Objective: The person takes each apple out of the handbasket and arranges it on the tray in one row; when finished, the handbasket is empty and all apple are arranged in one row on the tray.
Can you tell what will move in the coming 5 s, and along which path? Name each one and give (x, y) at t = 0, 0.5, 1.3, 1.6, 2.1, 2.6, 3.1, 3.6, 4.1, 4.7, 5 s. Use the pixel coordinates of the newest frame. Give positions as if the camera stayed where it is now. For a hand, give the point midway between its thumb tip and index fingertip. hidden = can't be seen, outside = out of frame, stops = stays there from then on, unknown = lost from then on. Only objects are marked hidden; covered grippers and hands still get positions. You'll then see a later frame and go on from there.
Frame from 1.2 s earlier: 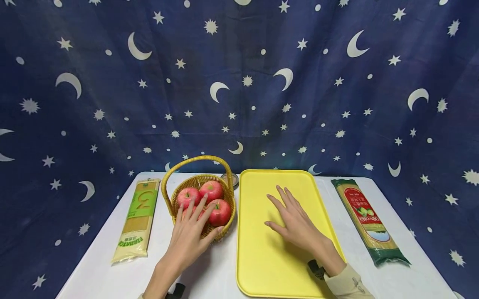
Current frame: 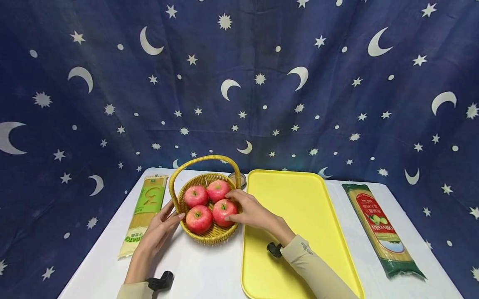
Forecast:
red apple: (225, 213) (223, 212) (224, 213) (224, 211) (232, 207) (254, 196) (266, 197) stops
right hand: (227, 209) (222, 213) (222, 214) (222, 213) (230, 209) (250, 197) (262, 197) (266, 198) (267, 199) (264, 192) (251, 197)

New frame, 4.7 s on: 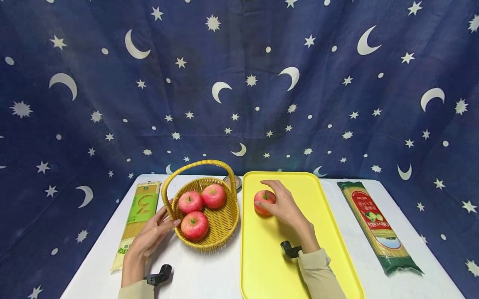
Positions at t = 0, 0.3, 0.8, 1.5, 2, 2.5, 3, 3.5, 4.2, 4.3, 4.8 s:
red apple: (195, 226) (195, 226) (195, 226) (195, 226) (194, 226) (193, 226) (193, 225) (204, 219) (236, 216) (242, 216) (275, 214)
right hand: (260, 194) (246, 200) (224, 212) (201, 220) (194, 224) (192, 229) (192, 226) (201, 219) (238, 217) (244, 216) (278, 212)

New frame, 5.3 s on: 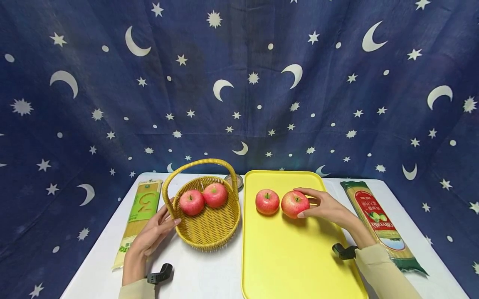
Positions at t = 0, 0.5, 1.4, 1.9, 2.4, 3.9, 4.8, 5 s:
right hand: (298, 204) (297, 201) (296, 194) (277, 195) (256, 198) (203, 195) stops

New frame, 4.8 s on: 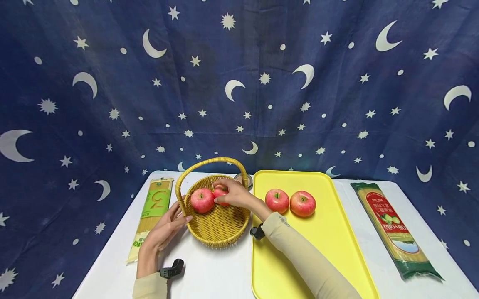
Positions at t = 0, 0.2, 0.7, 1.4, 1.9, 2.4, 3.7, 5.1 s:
red apple: (222, 195) (222, 197) (225, 203) (224, 207) (224, 207) (226, 204) (261, 220) (277, 225)
right hand: (214, 193) (216, 194) (219, 204) (219, 211) (218, 210) (221, 206) (254, 223) (271, 227)

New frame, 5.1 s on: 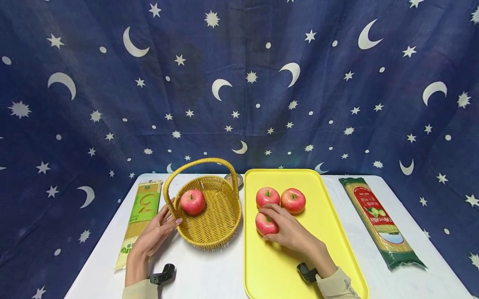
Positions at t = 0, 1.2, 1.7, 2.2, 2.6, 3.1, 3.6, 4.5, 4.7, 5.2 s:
right hand: (262, 226) (272, 222) (268, 214) (245, 208) (227, 203) (207, 198) (193, 193) (193, 193) (193, 196) (192, 203)

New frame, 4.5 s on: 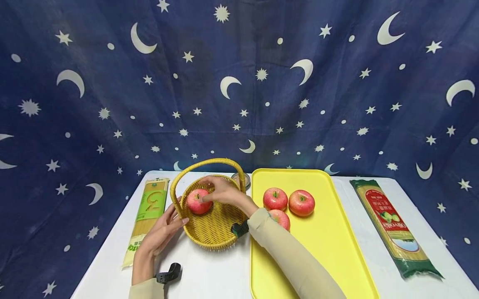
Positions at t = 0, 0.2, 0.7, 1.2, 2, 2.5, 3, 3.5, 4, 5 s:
red apple: (199, 202) (199, 201) (199, 201) (198, 198) (209, 205) (225, 215) (254, 218) (287, 222) (309, 225) (305, 224)
right hand: (200, 193) (200, 195) (198, 202) (196, 199) (208, 207) (223, 216) (255, 218) (289, 220) (310, 225) (305, 224)

